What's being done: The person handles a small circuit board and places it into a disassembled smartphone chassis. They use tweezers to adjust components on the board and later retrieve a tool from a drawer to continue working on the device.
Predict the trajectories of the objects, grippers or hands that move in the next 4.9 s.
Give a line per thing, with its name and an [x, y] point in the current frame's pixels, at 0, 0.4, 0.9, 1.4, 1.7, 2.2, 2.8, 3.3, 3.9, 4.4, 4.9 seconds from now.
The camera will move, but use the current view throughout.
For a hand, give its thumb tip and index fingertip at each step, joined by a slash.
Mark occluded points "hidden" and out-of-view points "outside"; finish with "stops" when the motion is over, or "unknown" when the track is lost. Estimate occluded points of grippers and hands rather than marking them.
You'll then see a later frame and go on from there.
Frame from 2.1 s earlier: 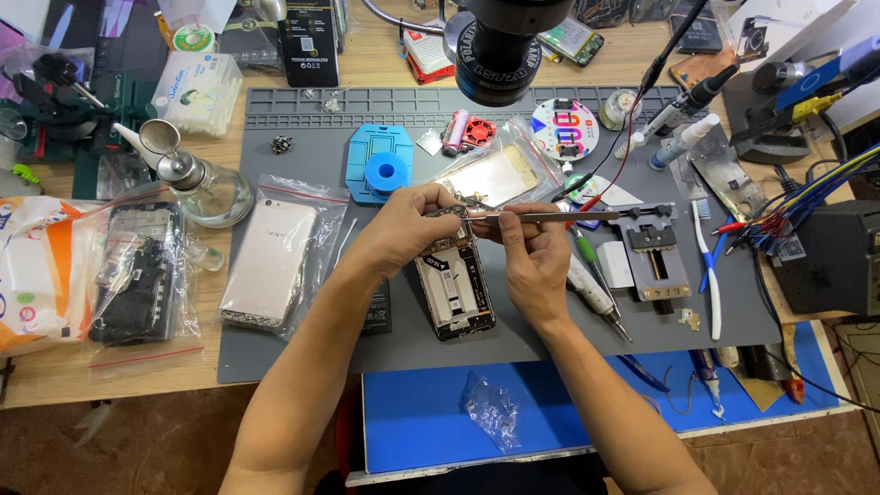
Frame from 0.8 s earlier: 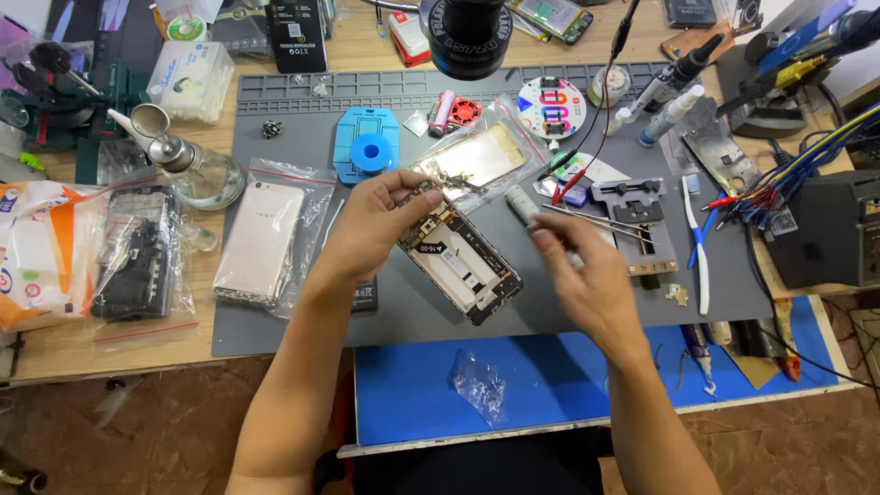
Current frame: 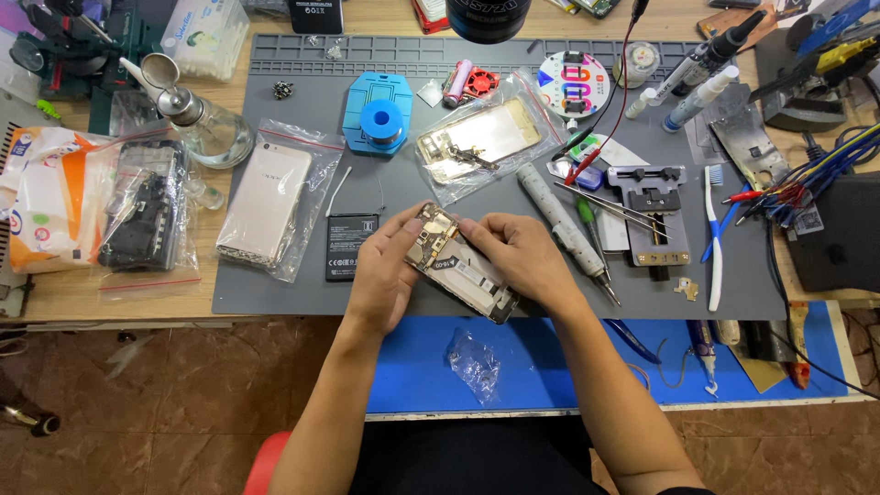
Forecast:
open smartphone chassis with circuit board: [461, 264] [466, 253] [458, 243] [454, 249] [452, 235] stops
black phone battery: [351, 247] [351, 247] [351, 247] [351, 247] [351, 247] [351, 247] [348, 257] [434, 254] [493, 242] [468, 242] [462, 245]
left hand: [418, 221]/[431, 203] [430, 230]/[435, 199] [437, 236]/[425, 192] [436, 243]/[418, 195] [433, 237]/[411, 192] [379, 263]/[358, 219] [364, 243]/[355, 220] [408, 209]/[418, 206] [402, 211]/[405, 194] [412, 228]/[420, 212] [438, 243]/[426, 221]
right hand: [466, 225]/[471, 253] [483, 212]/[477, 230] [494, 221]/[478, 220] [485, 230]/[470, 224] [451, 273]/[479, 207] [460, 270]/[485, 206] [455, 263]/[470, 215] [446, 255]/[451, 235] [506, 239]/[511, 218] [499, 231]/[490, 217] [463, 221]/[457, 204]

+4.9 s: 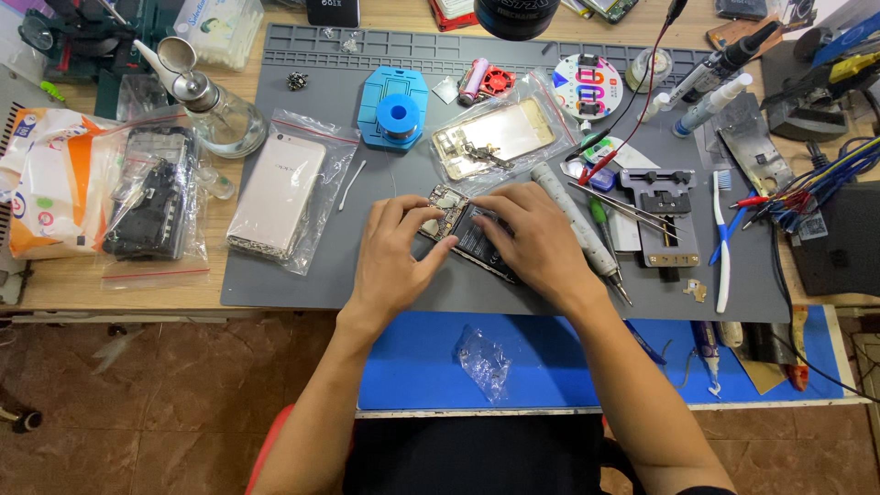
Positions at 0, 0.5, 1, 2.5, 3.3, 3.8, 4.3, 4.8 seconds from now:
left hand: [453, 239]/[441, 217] [456, 247]/[434, 214] [455, 248]/[437, 213] [458, 248]/[435, 201] [457, 248]/[435, 212] [457, 249]/[435, 213] [374, 224]/[363, 205] [147, 315]/[185, 294]
right hand: [478, 217]/[472, 201] [468, 214]/[467, 214] [470, 224]/[468, 218] [470, 216]/[463, 211] [468, 217]/[474, 220] [459, 229]/[467, 227] [462, 218]/[450, 206] [261, 331]/[245, 327]

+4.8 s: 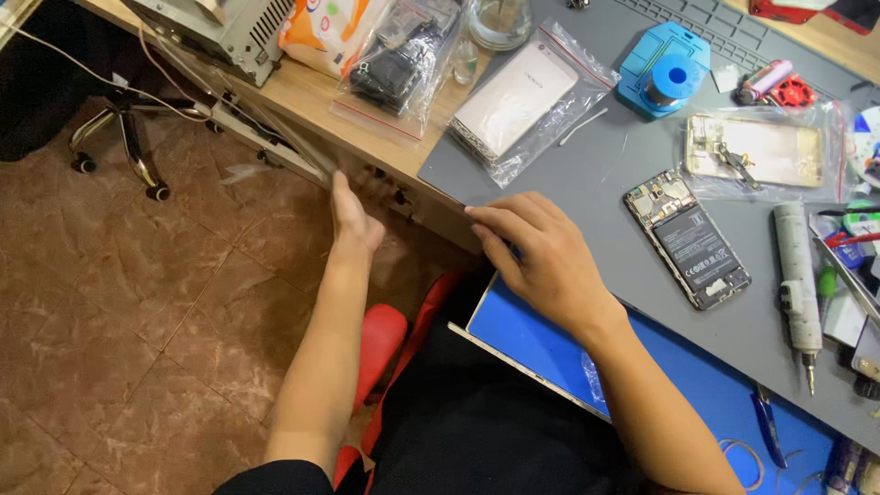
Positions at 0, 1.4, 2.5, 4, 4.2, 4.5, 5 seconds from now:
white tool drawer: [282, 148] [305, 255] [301, 273] [301, 273] [301, 273] [301, 273] [331, 249]
left hand: [335, 167]/[361, 167] [262, 231]/[266, 219] [240, 265]/[245, 250] [242, 266]/[244, 250] [238, 269]/[238, 250] [227, 271]/[224, 251] [275, 275]/[271, 264]
right hand: [476, 225]/[467, 215] [344, 340]/[368, 348] [325, 210]/[318, 196] [317, 226]/[325, 221] [310, 236]/[299, 238] [280, 216]/[278, 214] [531, 175]/[489, 169]

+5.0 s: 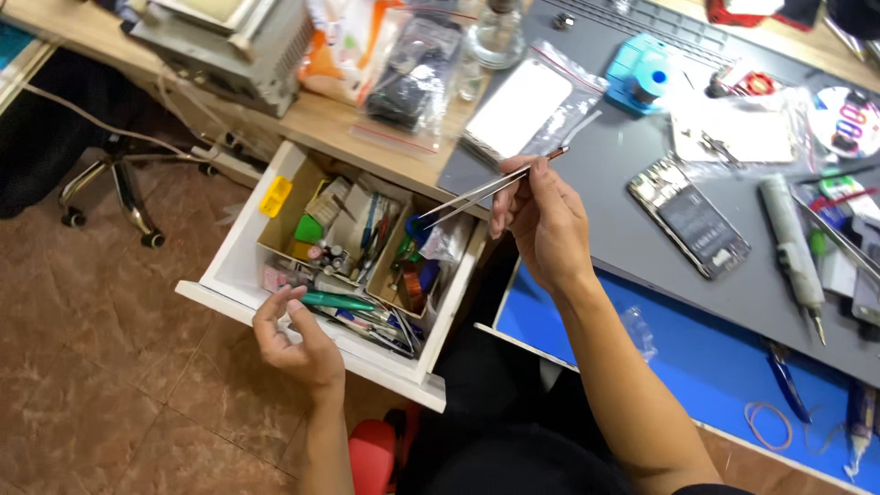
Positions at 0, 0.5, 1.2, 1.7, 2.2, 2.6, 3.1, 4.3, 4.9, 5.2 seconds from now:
open smartphone chassis with circuit board: [689, 217] [689, 217] [635, 222] [647, 223] [644, 223] [649, 233] stops
plain steel tweezers: [842, 241] [842, 241] [842, 241] [842, 241] [842, 241] [834, 236] outside [722, 175] stops
steel tweezers with red end: [492, 188] [582, 219] [576, 154] [592, 132] [586, 144] [589, 147] [590, 146] [583, 157] stops
white tool drawer: [344, 268] [377, 231] hidden hidden hidden hidden hidden hidden hidden hidden
left hand: [295, 301]/[290, 290] [349, 218]/[340, 207] [585, 170]/[591, 165] [593, 139]/[594, 130] [595, 154]/[589, 139] [608, 162]/[590, 148] [609, 162]/[601, 149] [604, 167]/[598, 154] stops
right hand: [541, 163]/[499, 165] [613, 210]/[574, 208] [641, 247]/[680, 202] [654, 245]/[679, 197] [644, 236]/[662, 198] [863, 244]/[871, 229] outside [681, 188]/[686, 181] stops

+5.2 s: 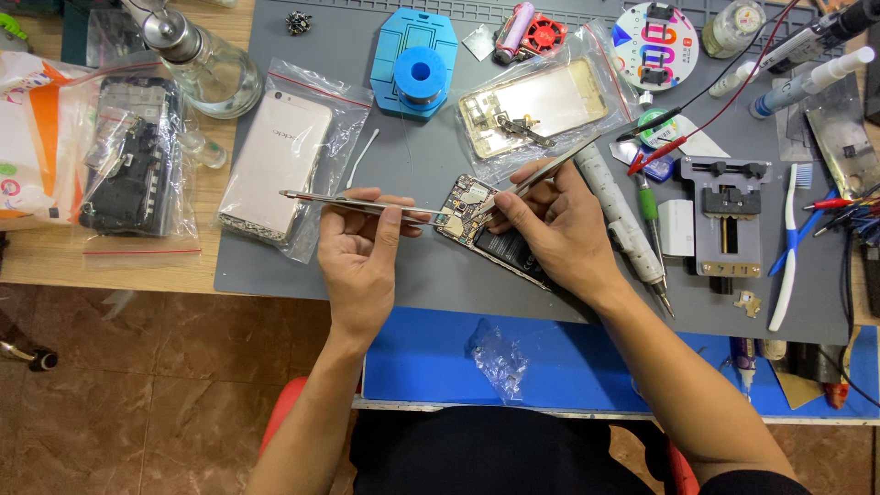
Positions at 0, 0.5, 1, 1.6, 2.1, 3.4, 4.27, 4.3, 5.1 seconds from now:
plain steel tweezers: [536, 173] [550, 172] [580, 173] [600, 171] [596, 175] [591, 176] stops
steel tweezers with red end: [362, 206] [366, 226] [392, 266] [421, 301] [439, 306] [444, 310] stops
left hand: [392, 209]/[380, 196] [404, 227]/[365, 216] [422, 258]/[421, 248] [436, 280]/[453, 275] [446, 285]/[469, 276] [451, 287]/[476, 278] [452, 283]/[477, 277] stops
right hand: [498, 198]/[512, 179] [503, 197]/[517, 178] [537, 189]/[552, 172] [544, 193]/[561, 178] [538, 196]/[554, 178] [531, 197]/[547, 181] stops

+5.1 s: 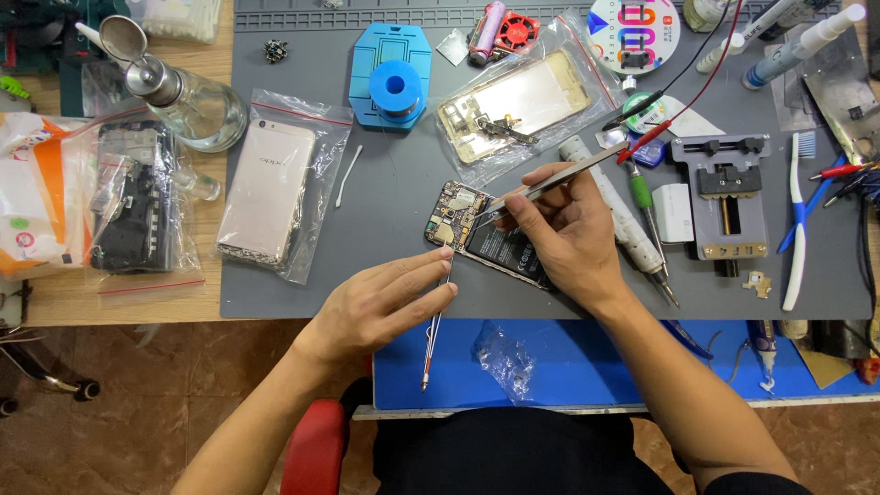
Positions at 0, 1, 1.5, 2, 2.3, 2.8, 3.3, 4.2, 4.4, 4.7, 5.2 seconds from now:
plain steel tweezers: [551, 180] [551, 180] [533, 167] [530, 170] [529, 172] [521, 179] stops
right hand: [510, 202]/[526, 183] [508, 201]/[525, 183] [487, 202]/[501, 178] [490, 202]/[501, 181] [487, 202]/[499, 182] [485, 205]/[497, 186] [480, 208]/[492, 187] stops

